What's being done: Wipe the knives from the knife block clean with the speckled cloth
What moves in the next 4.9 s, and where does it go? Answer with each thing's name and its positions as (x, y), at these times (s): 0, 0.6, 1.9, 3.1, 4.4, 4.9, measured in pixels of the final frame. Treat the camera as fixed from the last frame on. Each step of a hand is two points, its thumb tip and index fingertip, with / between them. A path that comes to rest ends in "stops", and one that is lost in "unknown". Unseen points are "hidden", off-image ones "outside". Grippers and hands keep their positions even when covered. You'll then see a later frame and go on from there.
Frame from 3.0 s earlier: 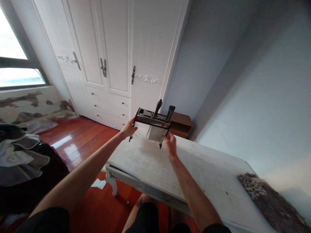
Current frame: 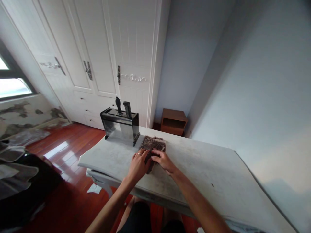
speckled cloth: (152, 150) (143, 153) stops
left hand: (150, 157)/(150, 150) (129, 127)/(125, 120) (165, 147)/(167, 143) (182, 158)/(182, 160) (182, 161)/(178, 165) (176, 162)/(176, 166)
right hand: (152, 156)/(150, 151) (175, 155)/(175, 149) (185, 157)/(181, 154) (189, 153)/(187, 154) (187, 161)/(182, 159) (190, 169)/(182, 162)

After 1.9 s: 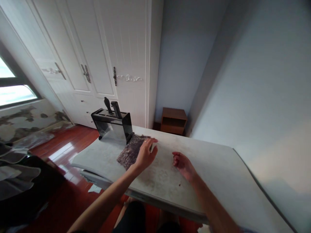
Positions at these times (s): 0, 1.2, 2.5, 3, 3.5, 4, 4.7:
left hand: (155, 146)/(157, 142) (173, 158)/(174, 159) (171, 160)/(170, 165) (168, 162)/(168, 165) (160, 164)/(161, 167) (138, 164)/(139, 167) (114, 150)/(114, 153)
right hand: (176, 157)/(173, 154) (181, 152)/(179, 154) (178, 161)/(174, 159) (180, 169)/(172, 161) (182, 171)/(176, 165) (181, 169)/(176, 164) (181, 168)/(176, 163)

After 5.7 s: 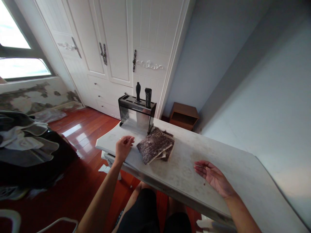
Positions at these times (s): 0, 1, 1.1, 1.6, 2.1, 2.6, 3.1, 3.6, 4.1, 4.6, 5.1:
black-handled cleaver: (147, 107) (147, 107) (147, 107) (147, 107) (147, 107) (147, 107) (144, 108) (144, 107) (145, 99) (148, 77) (186, 95)
speckled cloth: (156, 146) (175, 154) (176, 154) (178, 154) (179, 152) (182, 151) (181, 151) stops
left hand: (134, 136)/(133, 139) (167, 156)/(164, 148) (170, 157)/(166, 148) (173, 154)/(169, 145) (172, 149)/(170, 145) (154, 125)/(155, 124) (149, 98)/(140, 90) (151, 99)/(146, 99) (156, 85)/(148, 85) (163, 53)/(159, 49) (211, 82)/(190, 72)
right hand: (207, 168)/(200, 162) (199, 153)/(196, 156) (199, 153)/(195, 155) (189, 150)/(188, 147) (187, 146)/(186, 142) (193, 146)/(195, 141) (194, 144)/(196, 141) (193, 147)/(194, 142) (192, 147)/(191, 142) (191, 147)/(192, 142) (191, 149)/(192, 145)

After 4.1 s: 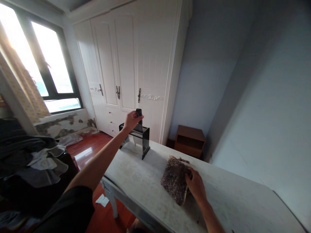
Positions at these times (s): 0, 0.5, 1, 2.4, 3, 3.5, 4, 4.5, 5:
black-handled cleaver: (139, 126) (139, 110) (161, 123) (187, 167) (192, 163) (192, 160) (194, 166) (193, 168) (183, 154)
speckled cloth: (176, 179) (176, 178) (176, 178) (189, 179) (199, 180) (199, 173) (207, 178) (215, 183) (205, 179)
left hand: (145, 115)/(141, 115) (146, 97)/(143, 94) (167, 115)/(159, 109) (184, 184)/(181, 179) (194, 184)/(183, 185) (195, 180)/(186, 184) (194, 185)/(184, 184) (188, 185)/(177, 182) (188, 174)/(181, 176)
right hand: (187, 173)/(189, 168) (187, 173)/(190, 168) (186, 175)/(189, 172) (199, 169)/(199, 168) (198, 169)/(201, 167) (195, 166)/(196, 167) unknown

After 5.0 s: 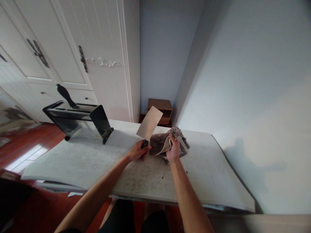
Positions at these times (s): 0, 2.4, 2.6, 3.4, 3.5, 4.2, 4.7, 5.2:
black-handled cleaver: (148, 127) (147, 126) (147, 126) (152, 127) (154, 127) (158, 129) (154, 128) (153, 128)
speckled cloth: (168, 144) hidden (164, 150) (161, 152) (162, 152) (164, 153) (164, 153) (160, 153)
left hand: (152, 146)/(147, 149) (141, 136)/(149, 146) (141, 136)/(148, 146) (152, 146)/(148, 150) (152, 148)/(149, 150) (151, 151)/(151, 151) (152, 148)/(149, 152) (152, 147)/(149, 152)

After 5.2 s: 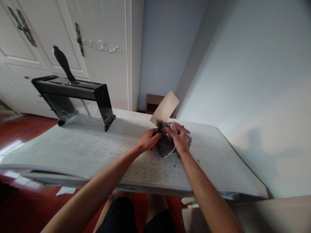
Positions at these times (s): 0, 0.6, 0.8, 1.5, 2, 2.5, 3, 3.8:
black-handled cleaver: (163, 113) (166, 114) (162, 114) (162, 113) (160, 114) (168, 116) (165, 123) (167, 128)
speckled cloth: (172, 140) (174, 140) (172, 140) (170, 141) (168, 136) (170, 135) (171, 135) (182, 134)
left hand: (162, 134)/(158, 139) (162, 135)/(158, 139) (165, 134)/(159, 139) (165, 136)/(158, 141) (161, 134)/(157, 138) (157, 140)/(159, 142) (158, 141)/(157, 141) (153, 145)/(153, 146)
right hand: (166, 128)/(167, 128) (164, 131)/(165, 131) (170, 125)/(168, 126) (165, 131)/(164, 130) (175, 124)/(175, 123) (158, 135)/(154, 126) (170, 127)/(168, 117) (188, 124)/(186, 120)

